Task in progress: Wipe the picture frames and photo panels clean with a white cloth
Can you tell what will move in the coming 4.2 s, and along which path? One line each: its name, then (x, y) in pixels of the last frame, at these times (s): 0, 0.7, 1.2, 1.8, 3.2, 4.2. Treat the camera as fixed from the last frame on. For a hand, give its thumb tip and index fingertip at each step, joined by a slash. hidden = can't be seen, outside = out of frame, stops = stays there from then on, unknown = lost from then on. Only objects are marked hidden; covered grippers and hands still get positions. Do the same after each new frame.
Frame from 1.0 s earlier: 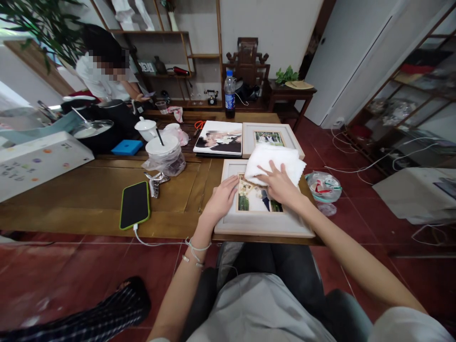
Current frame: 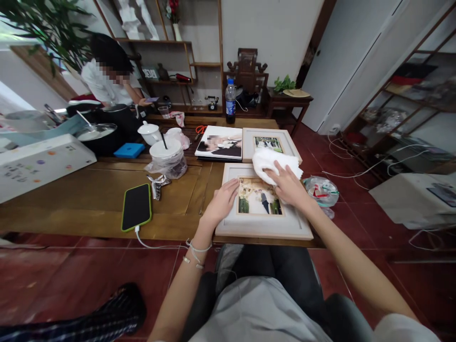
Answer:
white cloth: (276, 166) (272, 234) (275, 170) (274, 226) (273, 203) (270, 213)
right hand: (280, 186)/(263, 171) (301, 265)/(259, 257) (285, 187)/(264, 175) (282, 253)/(255, 249) (269, 227)/(253, 226) (262, 236)/(253, 237)

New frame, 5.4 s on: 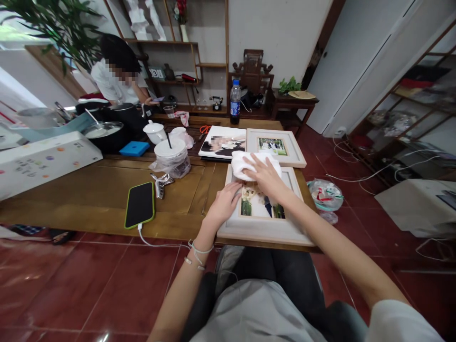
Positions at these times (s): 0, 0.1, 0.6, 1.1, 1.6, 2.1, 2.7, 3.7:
white cloth: (255, 165) (252, 166) (286, 171) (295, 218) (259, 175) (266, 212) (314, 202) (317, 233)
wooden picture frame with golden-toned wedding photo: (262, 199) (262, 199) (262, 199) (262, 199) (262, 199) (262, 199) (265, 204) (255, 160)
left hand: (241, 193)/(245, 184) (241, 193)/(245, 186) (240, 193)/(244, 184) (239, 193)/(244, 183) (227, 185)/(226, 177) (229, 191)/(230, 185) (239, 209)/(238, 199) (218, 166)/(224, 165)
right hand: (260, 177)/(242, 171) (257, 182)/(237, 178) (296, 185)/(276, 184) (318, 247)/(285, 242) (265, 196)/(244, 184) (291, 241)/(264, 239) (329, 235)/(333, 257) (340, 235)/(322, 219)

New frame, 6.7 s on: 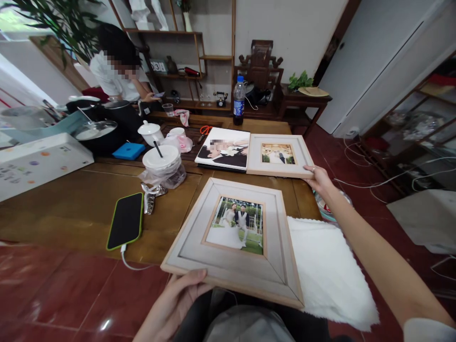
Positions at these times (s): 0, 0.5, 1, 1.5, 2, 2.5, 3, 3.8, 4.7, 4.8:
white cloth: (330, 270) (330, 270) (381, 270) (305, 235) (308, 229) (313, 217) (305, 211) (298, 202) (298, 187) (296, 192)
wooden picture frame with green garden wedding photo: (237, 225) (237, 221) (240, 218) (260, 221) (263, 221) stops
left hand: (209, 270)/(201, 242) (207, 262)/(202, 241) (214, 261)/(211, 241) (240, 285)/(242, 273) (233, 231)/(234, 211) (228, 227)/(243, 208) (229, 225)/(240, 205) stops
right hand: (303, 168)/(306, 165) (328, 253)/(312, 222) (404, 293)/(387, 261) (324, 264)/(309, 241) (321, 262)/(304, 252) (327, 249)/(318, 250) (322, 238)/(309, 233) (297, 229)/(284, 223) (303, 210)/(285, 198) (300, 216)/(280, 205)

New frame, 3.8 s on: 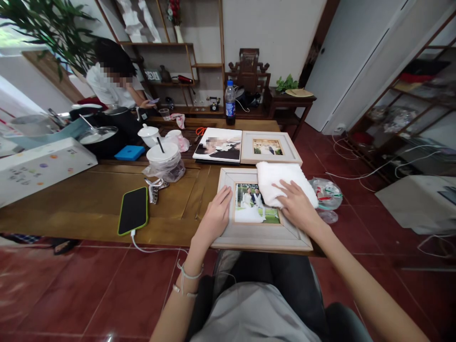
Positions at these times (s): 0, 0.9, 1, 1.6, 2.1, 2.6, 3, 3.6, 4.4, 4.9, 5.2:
white cloth: (285, 184) (284, 172) (283, 176) (287, 228) (281, 172) (281, 226) (275, 175) (271, 228) (269, 232) (264, 226) (300, 221)
right hand: (285, 206)/(274, 203) (289, 191)/(274, 182) (287, 196)/(270, 189) (310, 264)/(280, 250) (282, 191)/(267, 181) (293, 257)/(267, 245) (277, 195)/(260, 186) (290, 262)/(257, 247) (274, 263)/(248, 254) (256, 254)/(242, 248) (311, 256)/(289, 252)

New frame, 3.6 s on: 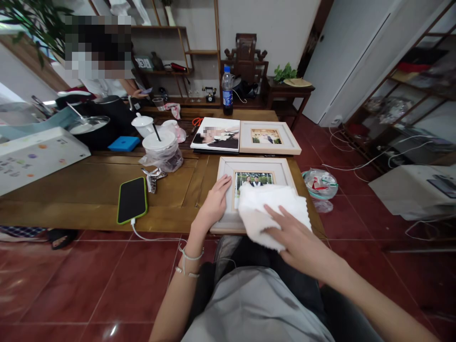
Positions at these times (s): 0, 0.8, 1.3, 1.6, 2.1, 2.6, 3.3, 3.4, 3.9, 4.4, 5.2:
white cloth: (272, 213) (270, 216) (265, 211) (300, 206) (323, 166) (256, 163) (322, 130) (292, 151) (294, 208) (281, 158) (278, 199)
right hand: (291, 243)/(259, 231) (275, 245)/(250, 238) (257, 237)/(244, 233) (310, 237)/(289, 235) (311, 177)/(312, 170) (262, 176)/(245, 177) (316, 166)/(301, 155) (301, 171)/(284, 164) (301, 234)/(277, 221) (283, 180)/(266, 167) (289, 225)/(262, 210)

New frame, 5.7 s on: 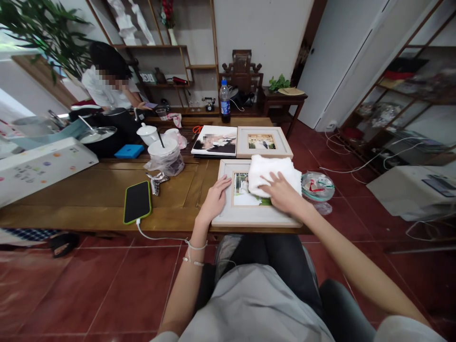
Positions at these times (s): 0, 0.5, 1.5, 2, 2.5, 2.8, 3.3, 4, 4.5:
white cloth: (274, 177) (262, 204) (268, 215) (268, 158) (266, 213) (266, 191) (260, 174) (263, 167) (254, 196)
right hand: (274, 194)/(258, 186) (285, 225)/(257, 220) (281, 237)/(250, 228) (272, 177)/(254, 169) (282, 236)/(252, 231) (277, 212)/(252, 205) (265, 190)/(246, 187) (273, 184)/(255, 180) (248, 216)/(241, 217)

